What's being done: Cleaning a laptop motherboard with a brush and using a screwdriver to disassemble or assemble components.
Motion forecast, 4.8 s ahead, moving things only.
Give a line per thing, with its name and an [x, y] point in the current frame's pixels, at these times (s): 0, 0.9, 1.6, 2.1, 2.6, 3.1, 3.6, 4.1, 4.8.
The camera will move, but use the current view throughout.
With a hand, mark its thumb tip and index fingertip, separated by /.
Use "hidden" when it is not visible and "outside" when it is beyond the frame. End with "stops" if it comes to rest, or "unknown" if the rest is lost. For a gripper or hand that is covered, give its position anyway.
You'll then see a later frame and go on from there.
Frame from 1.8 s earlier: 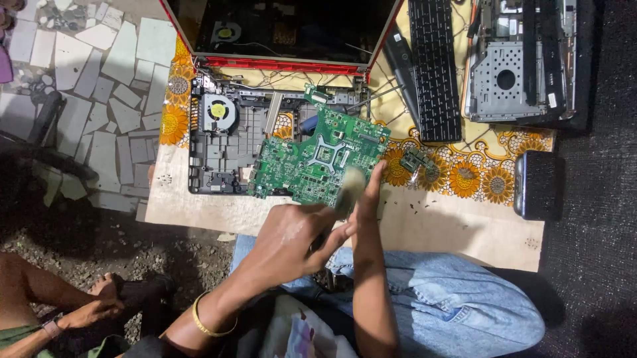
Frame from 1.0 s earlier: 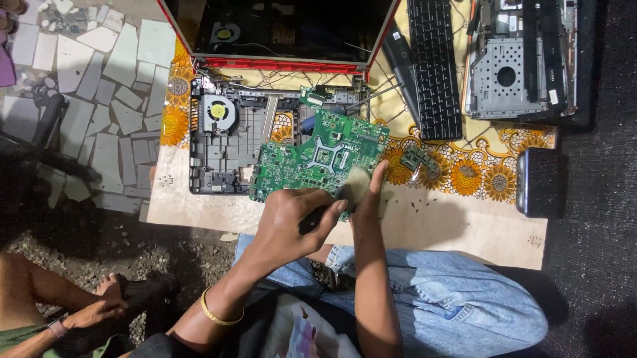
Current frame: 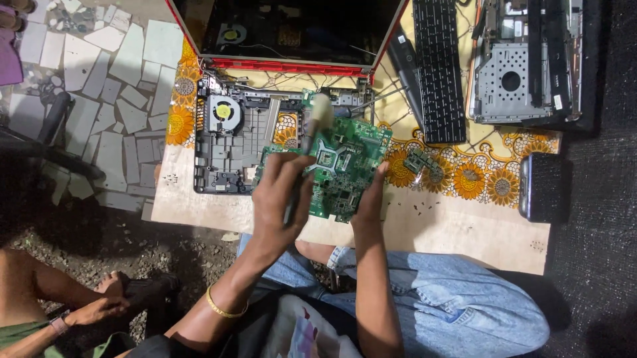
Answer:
black-handled paintbrush: [307, 147] [322, 234] [314, 228] [316, 232] [341, 200] [292, 201] [242, 194] [232, 203] [221, 201]
left hand: [306, 176]/[314, 160] [323, 245]/[328, 245] [310, 237]/[312, 242] [321, 231]/[312, 243] [342, 216]/[336, 218] [297, 224]/[294, 229] [248, 205]/[249, 207] [231, 208]/[238, 213] [216, 211]/[226, 211]
right hand: [383, 146]/[387, 161] [383, 160]/[386, 161] [382, 163]/[389, 161] [383, 163]/[391, 161] [374, 160]/[368, 153] [384, 160]/[389, 157] [390, 172]/[391, 162] [391, 174]/[397, 167] [391, 165]/[400, 168]

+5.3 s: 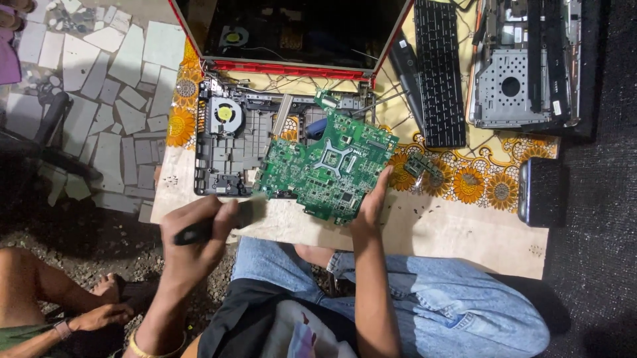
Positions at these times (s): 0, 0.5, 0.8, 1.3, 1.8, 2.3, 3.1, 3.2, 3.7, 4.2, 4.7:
green laptop motherboard: [330, 167] [329, 169] [329, 170] [326, 173] [322, 175] [322, 175] [322, 174] [321, 173] [319, 174] [324, 175] [325, 166]
black-handled paintbrush: [222, 223] [222, 218] [214, 209] [228, 185] [236, 183] [299, 196] [337, 200] [306, 174] [330, 198] [271, 197] [240, 167]
left hand: [232, 206]/[231, 230] [228, 205]/[228, 228] [220, 185]/[229, 215] [221, 186]/[228, 196] [220, 190]/[235, 184] [295, 215]/[309, 196] [331, 232]/[337, 204] [312, 209]/[310, 180] [323, 217]/[334, 197] [262, 241]/[273, 225] [237, 194]/[252, 181]
right hand: [392, 164]/[400, 165] [387, 163]/[394, 162] [385, 167]/[396, 166] [389, 161]/[394, 164] [382, 158]/[389, 166] [381, 164]/[387, 163] [383, 176]/[373, 156] [385, 169]/[373, 157] [383, 172]/[374, 164] [387, 178]/[388, 169] [378, 149]/[390, 156]

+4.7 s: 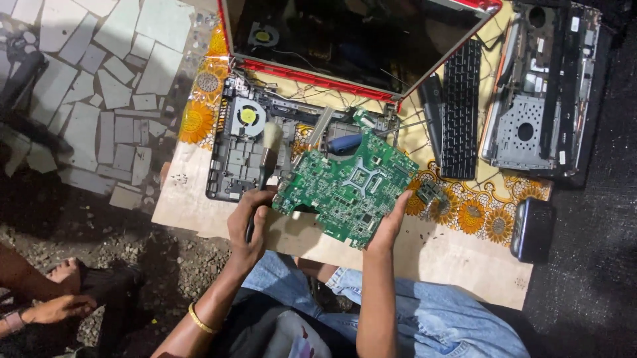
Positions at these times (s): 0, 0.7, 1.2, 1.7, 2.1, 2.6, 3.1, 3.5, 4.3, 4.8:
green laptop motherboard: [347, 186] [341, 171] [339, 164] [331, 163] [332, 165] [326, 163] [323, 168] [321, 165] [332, 163] [336, 164]
black-handled paintbrush: [264, 177] [265, 180] [264, 195] [322, 181] [324, 189] [334, 230] [326, 221] [326, 237] [284, 220] [281, 224]
left hand: [258, 205]/[273, 192] [263, 208]/[274, 197] [268, 225]/[267, 198] [321, 215]/[333, 201] [327, 225]/[331, 217] [332, 240]/[331, 251] [324, 239]/[326, 242] [332, 253]/[330, 262] [291, 246]/[293, 244] [282, 248]/[284, 251]
right hand: [411, 180]/[410, 183] [407, 157]/[397, 154] [403, 152]/[393, 160] [405, 167]/[375, 153] [394, 165]/[389, 159] [389, 161]/[385, 160] [356, 182]/[381, 161] [386, 164]/[383, 159] [396, 174]/[391, 165] [401, 175]/[392, 166]

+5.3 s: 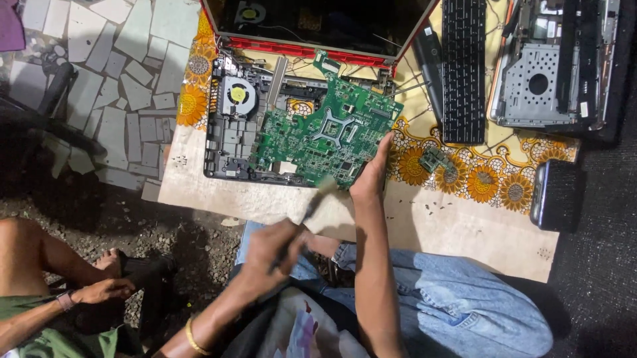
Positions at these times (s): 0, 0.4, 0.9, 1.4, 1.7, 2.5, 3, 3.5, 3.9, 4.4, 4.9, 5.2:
green laptop motherboard: [329, 136] [327, 137] [327, 136] [325, 135] [325, 135] [326, 136] [327, 138] [326, 137] [323, 141] [315, 141] [316, 146] [315, 147]
black-handled paintbrush: [304, 219] [321, 228] [260, 188] [340, 180] [341, 208] [352, 166] [343, 186] [315, 189] [311, 138] [295, 173] [276, 131] [304, 157]
left hand: [303, 242]/[303, 249] [330, 257]/[317, 263] [273, 210]/[269, 224] [343, 209]/[348, 206] [351, 224]/[340, 236] [359, 164]/[355, 183] [342, 196]/[339, 207] [320, 196]/[308, 215] [313, 151]/[318, 163] [303, 177]/[297, 190] [280, 156]/[284, 163] [311, 180]/[312, 184]
right hand: [391, 130]/[391, 129] [391, 131]/[391, 132] [393, 130]/[392, 134] [386, 137]/[383, 130] [388, 132]/[387, 131] [400, 138]/[350, 142] [384, 131]/[392, 130] [398, 125]/[391, 134] [395, 127]/[388, 136] [384, 125]/[376, 128] [381, 116]/[380, 138] [380, 119]/[378, 135]

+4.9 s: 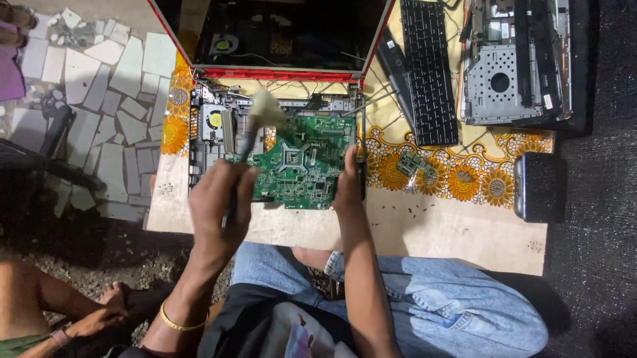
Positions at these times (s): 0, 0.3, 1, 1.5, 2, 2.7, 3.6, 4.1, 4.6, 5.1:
green laptop motherboard: [296, 162] [296, 163] [294, 164] [300, 164] [299, 165] [297, 164] [308, 156] stops
black-handled paintbrush: [246, 151] [276, 173] [229, 200] [263, 199] [217, 198] [199, 207] [221, 238] [213, 229] [285, 235] [302, 236]
left hand: [251, 174]/[256, 180] [285, 194]/[286, 198] [225, 209]/[230, 226] [258, 217]/[262, 222] [219, 222]/[225, 221] [197, 217]/[199, 232] [227, 246]/[219, 271] [206, 240]/[199, 268] [283, 249]/[277, 263] [305, 249]/[301, 260]
right hand: [352, 128]/[359, 149] [352, 131]/[357, 146] [355, 143]/[352, 141] [358, 144]/[357, 142] [357, 148]/[360, 145] [359, 147]/[357, 145] [369, 148]/[370, 145] [371, 147]/[371, 145] [370, 149]/[370, 141] [369, 143]/[371, 143]

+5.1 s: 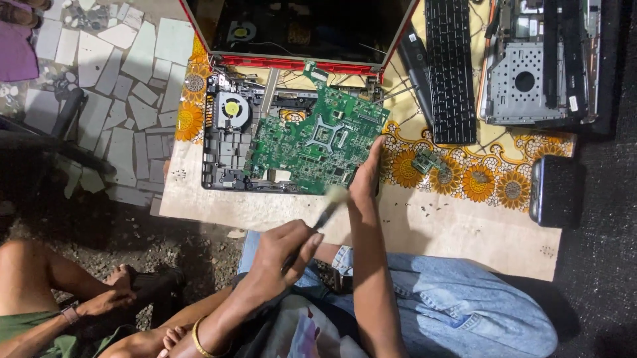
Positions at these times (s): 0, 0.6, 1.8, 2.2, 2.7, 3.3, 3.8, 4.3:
green laptop motherboard: [320, 142] [320, 140] [319, 145] [340, 179] [358, 212] [319, 172] [297, 164] [313, 119]
black-handled paintbrush: [317, 226] [319, 208] [163, 161] [245, 116] [380, 110] [294, 76] [255, 78] [196, 132]
left hand: [319, 239]/[314, 250] [322, 223]/[316, 235] [184, 190]/[188, 200] [269, 156]/[270, 142] [387, 116]/[390, 116] [305, 74]/[299, 87] [263, 67]/[264, 82] [171, 163]/[173, 140]
right hand: [386, 136]/[386, 136] [384, 134]/[380, 136] [379, 133]/[378, 129] [377, 139]/[352, 140] [371, 145]/[351, 151] [356, 180]/[346, 178] [345, 182]/[341, 177] [340, 150]/[341, 141]

